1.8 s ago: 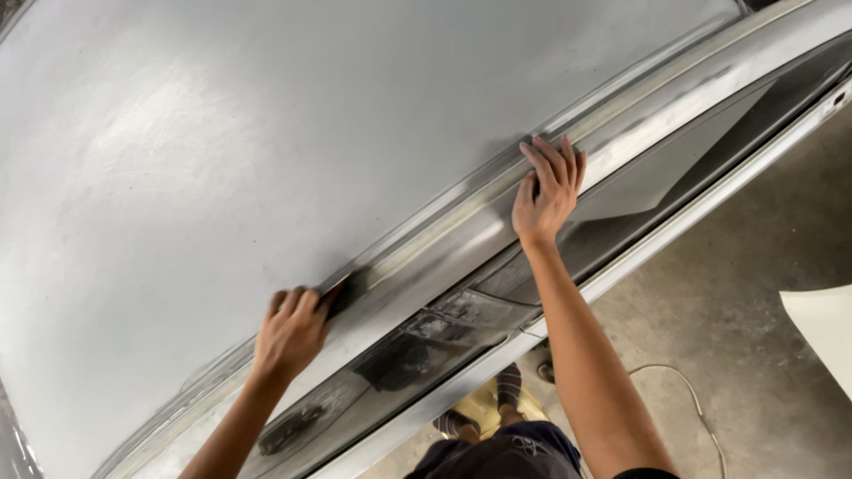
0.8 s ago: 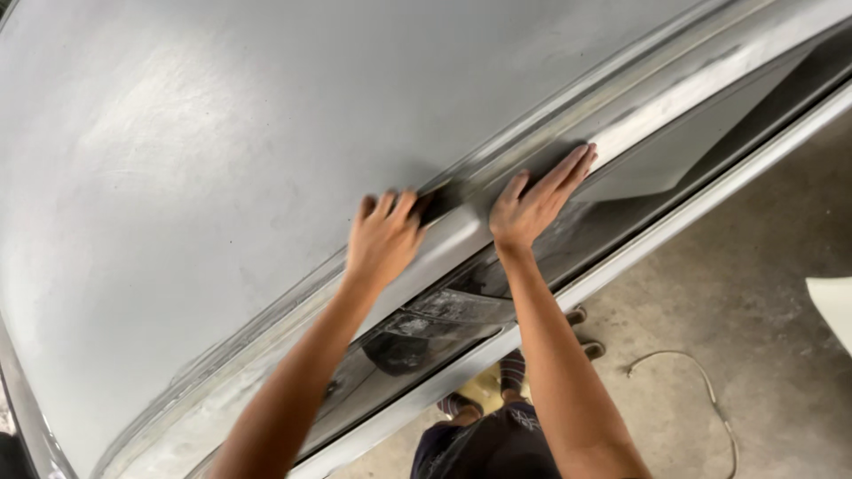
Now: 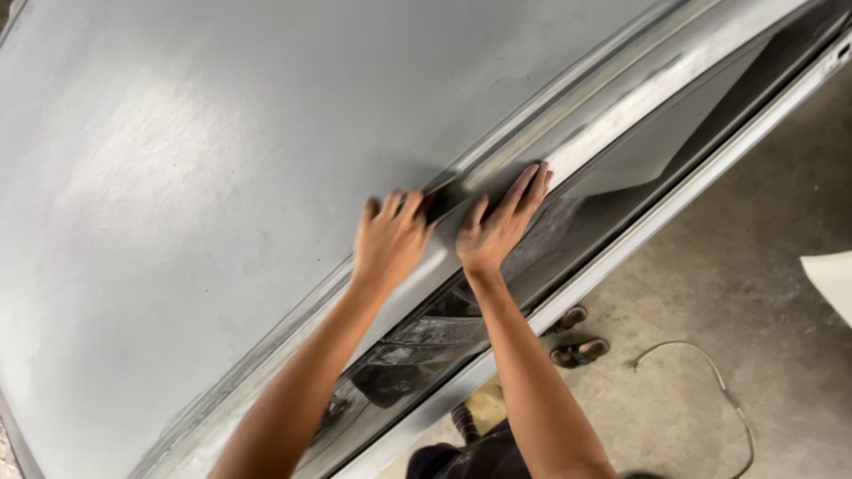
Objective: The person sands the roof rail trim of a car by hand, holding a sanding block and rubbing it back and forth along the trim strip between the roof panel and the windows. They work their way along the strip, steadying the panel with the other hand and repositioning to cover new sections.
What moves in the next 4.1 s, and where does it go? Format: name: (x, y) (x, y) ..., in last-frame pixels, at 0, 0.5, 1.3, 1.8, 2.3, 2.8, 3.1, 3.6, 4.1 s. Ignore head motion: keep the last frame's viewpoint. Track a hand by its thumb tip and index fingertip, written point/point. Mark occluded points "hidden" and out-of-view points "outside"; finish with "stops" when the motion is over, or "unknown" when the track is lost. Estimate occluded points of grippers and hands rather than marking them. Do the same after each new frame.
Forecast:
black sanding block: (431, 204) (454, 183) (523, 116) (522, 125) (555, 108) (607, 54) (626, 28) (671, 3) (638, 30)
left hand: (411, 241)/(396, 236) (444, 216)/(425, 215) (506, 150)/(485, 151) (498, 140)/(504, 107) (545, 140)/(519, 149) (583, 80)/(570, 84) (604, 67)/(584, 73) (636, 42)/(616, 47) (638, 50)/(612, 51)
right hand: (489, 195)/(535, 165) (488, 199)/(533, 167) (545, 169)/(563, 136) (623, 45)/(684, 69) (634, 76)/(688, 85) (632, 86)/(668, 92) (633, 79)/(667, 84) (633, 85)/(667, 90) (627, 80)/(672, 82)

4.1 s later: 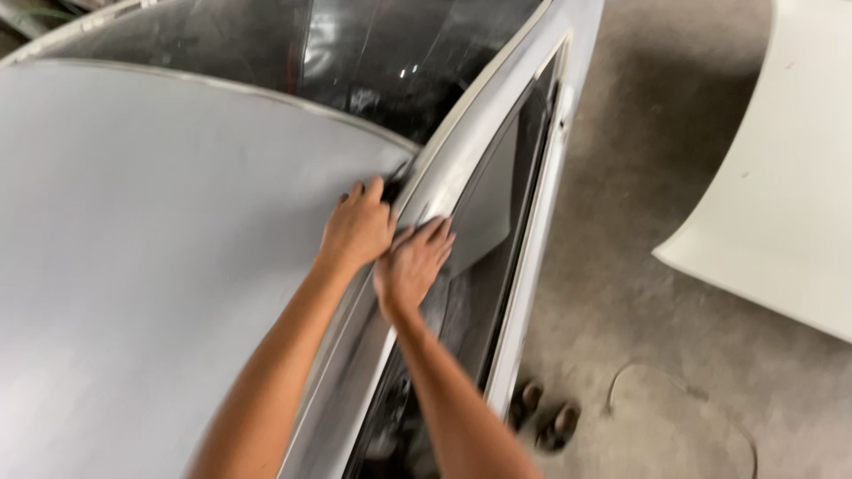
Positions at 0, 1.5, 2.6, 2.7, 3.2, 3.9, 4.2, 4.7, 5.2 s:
black sanding block: (391, 190) (268, 367) outside outside outside outside outside (241, 477) outside
left hand: (399, 205)/(382, 211) (277, 384)/(258, 374) outside outside outside outside outside outside outside
right hand: (403, 230)/(440, 216) outside outside outside outside (255, 414)/(231, 386) (276, 413)/(250, 389) (288, 412)/(264, 389) (286, 412)/(261, 392)

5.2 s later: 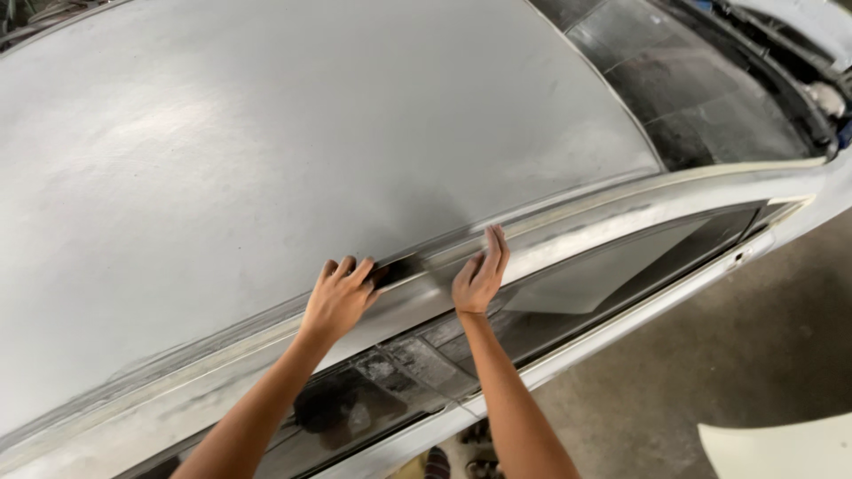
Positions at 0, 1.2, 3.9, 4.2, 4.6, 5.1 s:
black sanding block: (387, 274) (339, 292) (326, 303) (363, 291) (332, 303) (344, 293)
left hand: (399, 282)/(389, 271) (329, 305)/(340, 282) unknown
right hand: (486, 253)/(492, 228) (490, 243)/(488, 217) (350, 295)/(321, 290) (385, 288)/(361, 285) (356, 306)/(337, 300) (357, 307)/(345, 296)

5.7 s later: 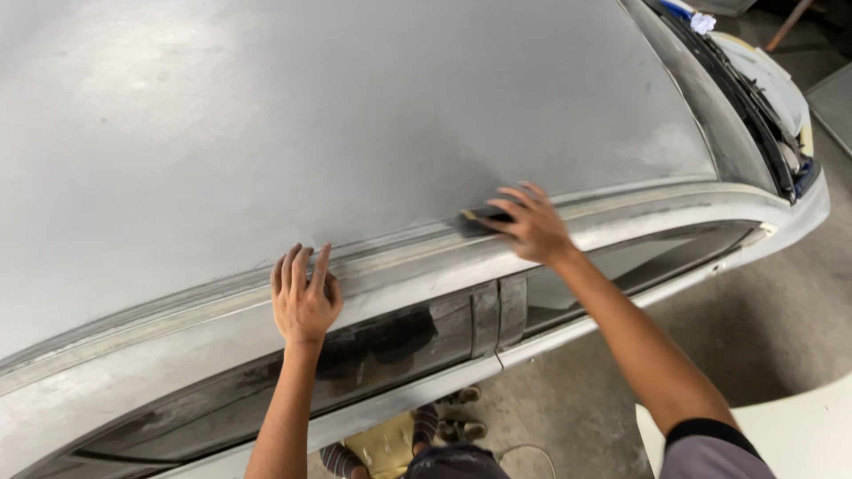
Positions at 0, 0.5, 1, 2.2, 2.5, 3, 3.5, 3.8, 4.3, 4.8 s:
black sanding block: (487, 220) (438, 229) (421, 231) (250, 274) (225, 282) (112, 328) (96, 335) (44, 355) (40, 359) (61, 352)
left hand: (322, 273)/(325, 243) (322, 271)/(326, 242) (320, 268)/(326, 239) (161, 299)/(123, 282) (8, 362)/outside (35, 376)/outside (63, 387)/outside (18, 388)/outside (31, 395)/outside (23, 400)/outside
right hand: (487, 234)/(469, 229) (472, 239)/(459, 232) (448, 243)/(436, 237) (288, 283)/(278, 273) (248, 293)/(231, 278) (158, 323)/(137, 313) (129, 327)/(109, 323) (85, 345)/(72, 336) (84, 354)/(48, 360) (68, 355)/(44, 354)

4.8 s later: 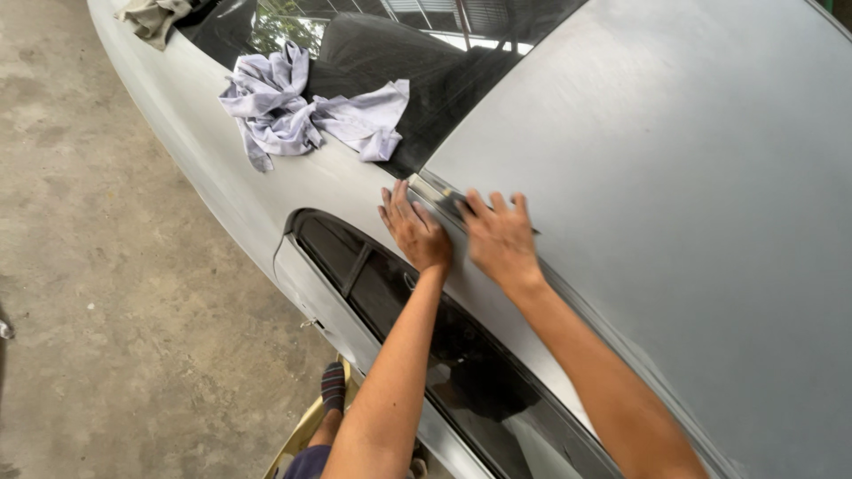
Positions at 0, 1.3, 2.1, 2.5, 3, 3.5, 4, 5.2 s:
black sanding block: (466, 210) (449, 194) (438, 191) (448, 193) (436, 178) (480, 214) (493, 218) (534, 261)
left hand: (416, 202)/(405, 181) (415, 202)/(399, 183) (414, 202)/(399, 182) (415, 202)/(400, 183) (414, 201)/(399, 182) (412, 194)/(398, 175) (414, 187)/(402, 165) (455, 224)/(435, 195)
right hand: (467, 217)/(458, 199) (460, 203)/(456, 186) (450, 201)/(440, 183) (444, 204)/(438, 187) (448, 202)/(439, 184) (490, 239)/(483, 218) (503, 247)/(493, 223) (535, 278)/(529, 252)

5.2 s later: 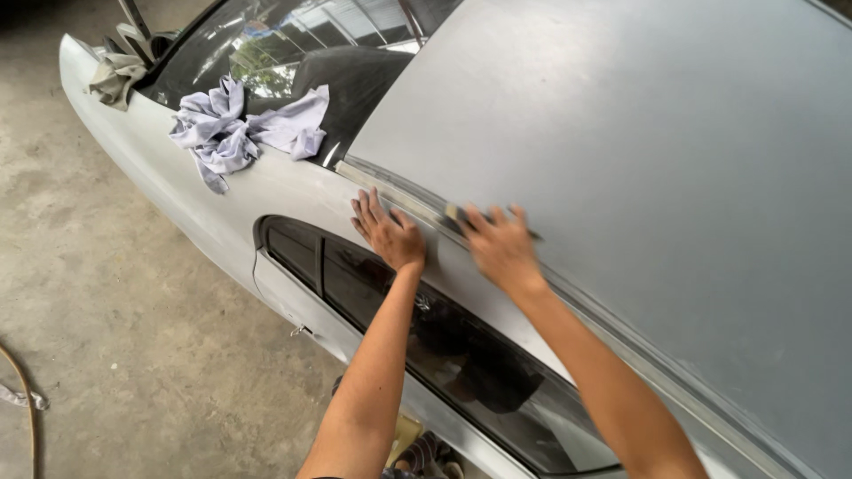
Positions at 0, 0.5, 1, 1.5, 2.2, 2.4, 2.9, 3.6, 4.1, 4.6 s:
black sanding block: (465, 222) (441, 208) (537, 272) (537, 268) (477, 232) (471, 227) (413, 197) (450, 218) (487, 239) (521, 252)
left hand: (392, 206)/(369, 184) (394, 208)/(372, 186) (396, 206)/(378, 185) (400, 209)/(383, 187) (406, 215)/(387, 193) (405, 215)/(386, 194) (395, 214)/(378, 195) (394, 218)/(374, 194) (393, 217)/(378, 188) (390, 206)/(375, 177)
right hand: (469, 237)/(459, 215) (455, 227)/(449, 208) (531, 296)/(528, 272) (527, 285)/(522, 265) (482, 252)/(482, 230) (474, 242)/(471, 223) (440, 216)/(436, 203) (444, 224)/(441, 208) (493, 262)/(491, 241) (527, 280)/(529, 256)

